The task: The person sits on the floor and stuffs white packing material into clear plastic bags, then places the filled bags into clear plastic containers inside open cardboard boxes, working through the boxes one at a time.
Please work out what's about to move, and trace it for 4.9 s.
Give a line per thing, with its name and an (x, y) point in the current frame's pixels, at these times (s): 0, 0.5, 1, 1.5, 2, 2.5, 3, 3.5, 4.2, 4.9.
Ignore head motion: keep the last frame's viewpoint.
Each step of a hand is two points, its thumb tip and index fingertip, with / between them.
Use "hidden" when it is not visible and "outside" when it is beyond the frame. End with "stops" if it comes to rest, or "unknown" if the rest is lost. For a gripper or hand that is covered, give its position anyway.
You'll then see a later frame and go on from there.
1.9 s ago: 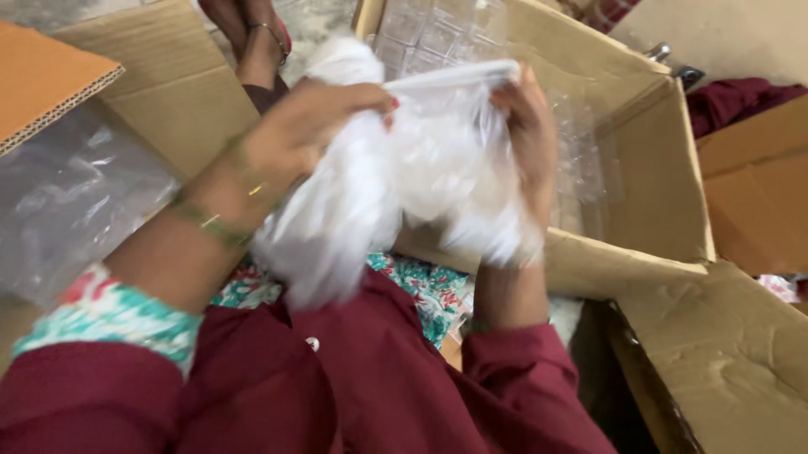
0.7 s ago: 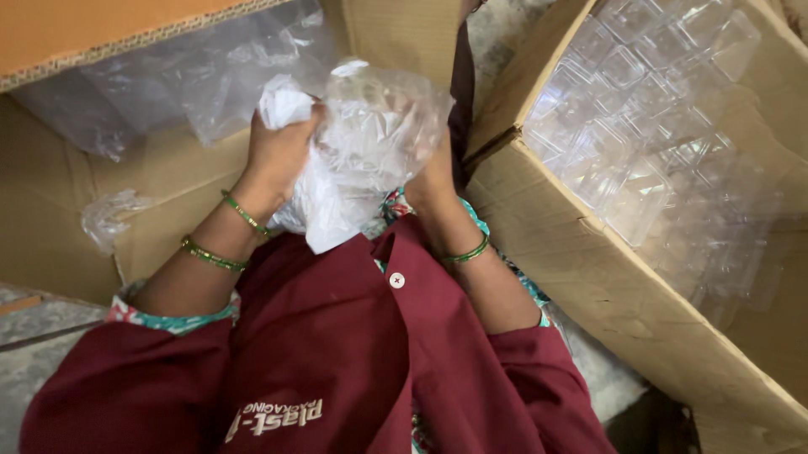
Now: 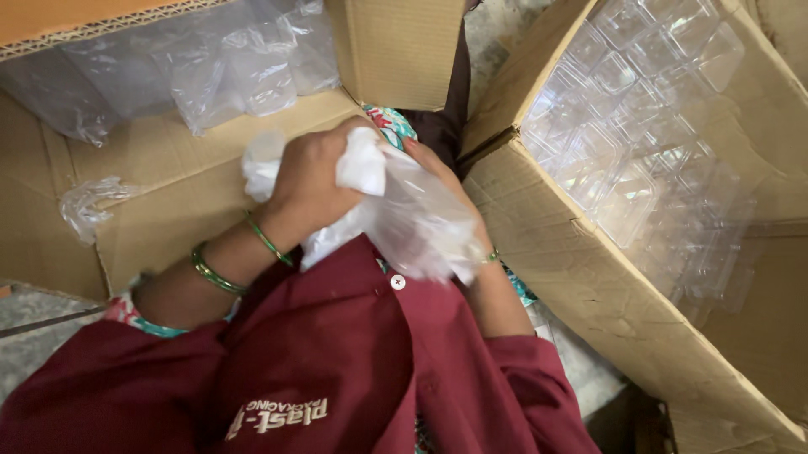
bundle of white plastic bags: (331, 195) (308, 163) (307, 199) (145, 182) (139, 182) (372, 172) (365, 183) (366, 188) (364, 203) (353, 191)
clear plastic bag: (423, 214) (424, 266) (393, 138) (87, 89) hidden hidden hidden hidden hidden hidden
clear plastic container: (417, 214) (431, 275) (384, 158) (87, 93) hidden hidden hidden hidden hidden hidden
left hand: (365, 178)/(366, 140) (341, 109)/(337, 117) (372, 192)/(366, 141) (132, 88)/(34, 50) (161, 115)/(40, 63) (433, 101)/(443, 67) (422, 147)/(420, 124) (416, 139)/(393, 134) (425, 162)/(405, 168) (389, 141)/(379, 146)
right hand: (399, 188)/(388, 181) (422, 197)/(413, 210) (404, 142)/(412, 129) (391, 136)/(390, 133) (401, 149)/(400, 147) (423, 153)/(433, 121) (448, 131)/(440, 167) (460, 142)/(457, 147) (459, 150)/(466, 153) (476, 138)/(476, 148)

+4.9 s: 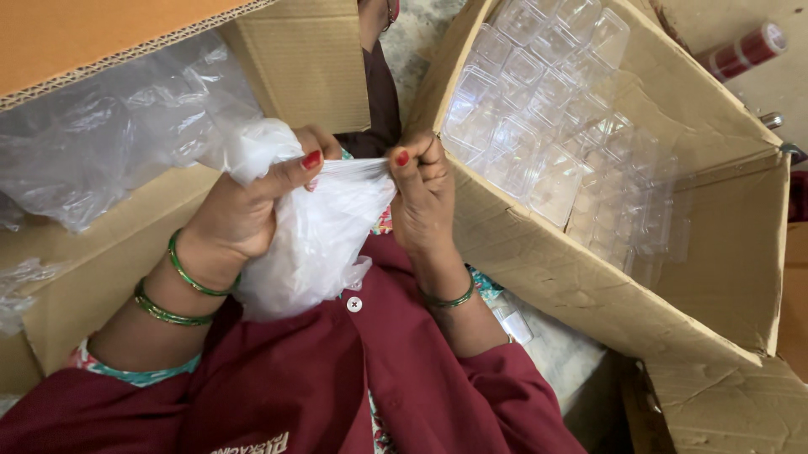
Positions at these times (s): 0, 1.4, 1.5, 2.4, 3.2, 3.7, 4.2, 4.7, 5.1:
bundle of white plastic bags: (290, 221) (328, 226) (368, 232) (434, 160) (408, 163) (435, 153) (464, 217) (441, 201) (447, 202)
clear plastic bag: (351, 208) (447, 278) (506, 277) (552, 212) (519, 177) (566, 207) (564, 212) (541, 196) (560, 265)
clear plastic container: hidden hidden hidden hidden (524, 185) (565, 222) (564, 219) (546, 199) (556, 259)
left hand: (315, 168)/(308, 173) (404, 184)/(403, 198) (449, 195)/(461, 186) (523, 162)/(523, 163) (488, 136)/(490, 138) (538, 167)/(552, 123) (540, 165)/(554, 126) (502, 173)/(494, 146) (531, 206)/(546, 150)
right hand: (402, 149)/(406, 158) (603, 287)/(579, 258) (619, 238)/(587, 197) (567, 171)/(565, 165) (526, 147)/(523, 141) (617, 165)/(618, 162) (613, 174)/(615, 184) (573, 179)/(566, 164) (560, 208)/(550, 200)

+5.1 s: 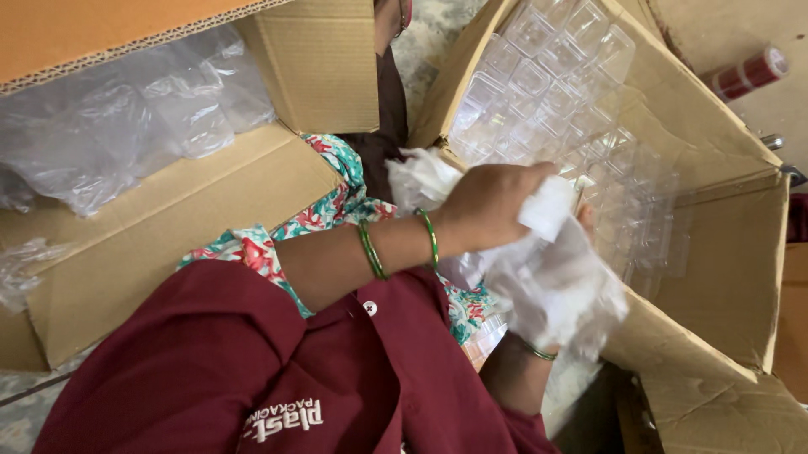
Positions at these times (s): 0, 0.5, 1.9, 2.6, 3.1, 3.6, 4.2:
bundle of white plastic bags: (454, 214) (447, 198) (52, 261) outside (244, 190) (336, 205) (333, 196)
clear plastic bag: (562, 284) (586, 304) (240, 206) hidden hidden hidden hidden
clear plastic container: (558, 277) (583, 302) (241, 210) hidden hidden hidden hidden
left hand: (537, 224)/(555, 170) (561, 202)/(555, 161) (218, 248)/(189, 162) outside (255, 181)/(281, 119) (390, 154)/(410, 130) (374, 141)/(387, 114)
right hand: (565, 227)/(555, 219) (546, 216)/(529, 219) (292, 248)/(298, 221) (335, 191)/(335, 189) (354, 195)/(363, 165) (393, 175)/(403, 148) (417, 163)/(418, 172)

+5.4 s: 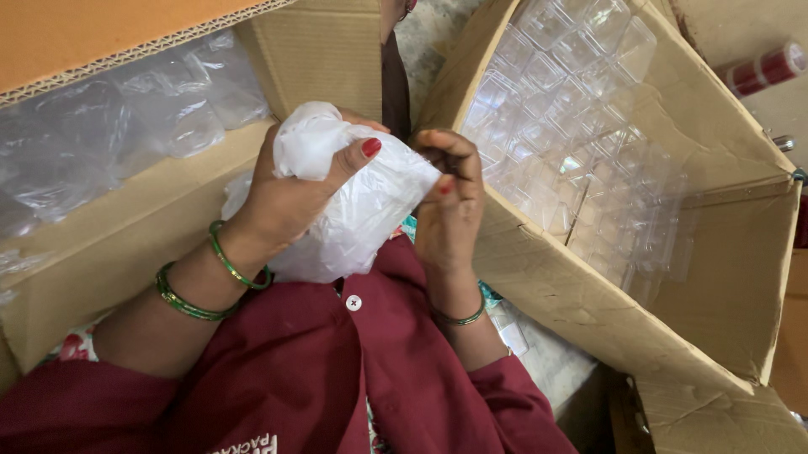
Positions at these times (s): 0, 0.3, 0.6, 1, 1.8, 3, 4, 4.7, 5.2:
bundle of white plastic bags: (338, 199) (336, 200) (338, 206) (339, 210) (343, 218) (384, 185) (420, 108) (402, 150) (360, 135)
clear plastic bag: hidden hidden hidden (399, 192) (416, 218) (525, 184) (538, 158) (520, 198) (459, 184)
clear plastic container: hidden hidden hidden hidden hidden hidden (549, 153) (520, 192) (463, 188)
left hand: (372, 148)/(375, 139) (377, 149)/(363, 147) (383, 151)/(362, 155) (394, 157)/(373, 170) (386, 161)/(385, 162) (464, 131)/(461, 143) (508, 112)/(527, 70) (494, 100)/(493, 62) (442, 112)/(443, 89)
right hand: (442, 178)/(434, 142) (422, 167)/(420, 165) (430, 163)/(426, 171) (445, 175)/(438, 182) (485, 184)/(452, 202) (608, 104)/(593, 81) (574, 102)/(573, 95) (551, 128)/(544, 113) (511, 127)/(498, 118)

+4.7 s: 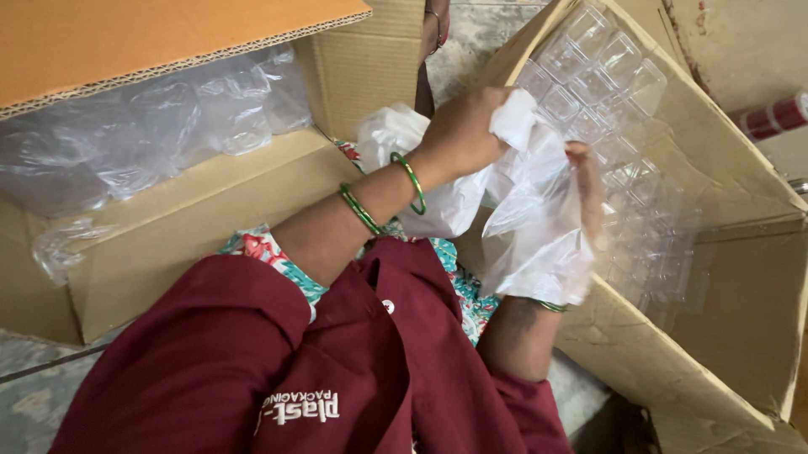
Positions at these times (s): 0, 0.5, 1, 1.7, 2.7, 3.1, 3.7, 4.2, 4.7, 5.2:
bundle of white plastic bags: (429, 170) (391, 155) (311, 125) (200, 150) (376, 200) (396, 210) (372, 211) (369, 212) (371, 212) (379, 220)
clear plastic bag: (540, 221) (480, 207) (385, 255) hidden hidden hidden hidden hidden hidden hidden
clear plastic container: (540, 214) (484, 210) (387, 268) hidden hidden hidden hidden hidden hidden hidden
clear plastic container: hidden hidden hidden hidden (575, 241) (575, 241) (575, 241) (567, 208) (512, 134) (509, 124)
left hand: (518, 129)/(519, 96) (469, 138)/(472, 117) (405, 151)/(407, 118) (228, 28)/(187, 6) (425, 165)/(428, 142) (441, 163)/(443, 161) (383, 157)/(379, 159) (378, 159)/(370, 157) (388, 159)/(378, 159) (394, 168)/(386, 169)
right hand: (572, 156)/(565, 142) (532, 156)/(519, 149) (432, 247)/(410, 187) (296, 203)/(308, 132) (413, 214)/(416, 173) (450, 201)/(446, 210) (544, 216)/(554, 201) (583, 196)/(588, 188) (520, 122)/(518, 125) (597, 245)/(610, 245)

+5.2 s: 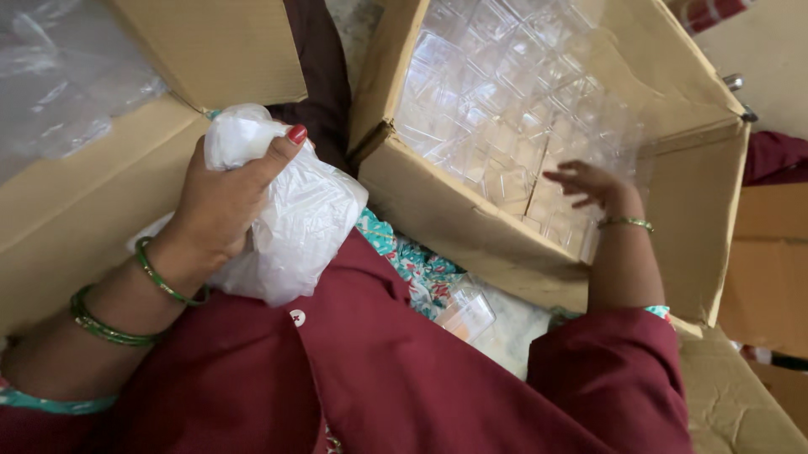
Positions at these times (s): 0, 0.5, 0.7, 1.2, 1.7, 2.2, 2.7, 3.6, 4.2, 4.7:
bundle of white plastic bags: (290, 208) (275, 199) (278, 197) (267, 195) (264, 199) (287, 201) (299, 217) (292, 223) stops
clear plastic container: (509, 189) (509, 189) (509, 191) (561, 139) (485, 123) (478, 150) stops
left hand: (295, 138)/(284, 140) (275, 130)/(265, 129) (273, 129)/(258, 131) (259, 116)/(242, 120) (252, 120)/(237, 124) (287, 131)/(274, 125) (335, 182)/(320, 150) (332, 172)/(316, 175) (333, 169)/(316, 181) (332, 173)/(317, 185)
right hand: (546, 172)/(558, 168) (486, 197)/(502, 173) (504, 197)/(518, 170) (608, 145)/(608, 115) (505, 81)/(492, 86) (552, 164)/(508, 108) (387, 161)/(383, 167) (364, 184)/(365, 182) (373, 172)/(368, 179) (369, 173)/(365, 180)

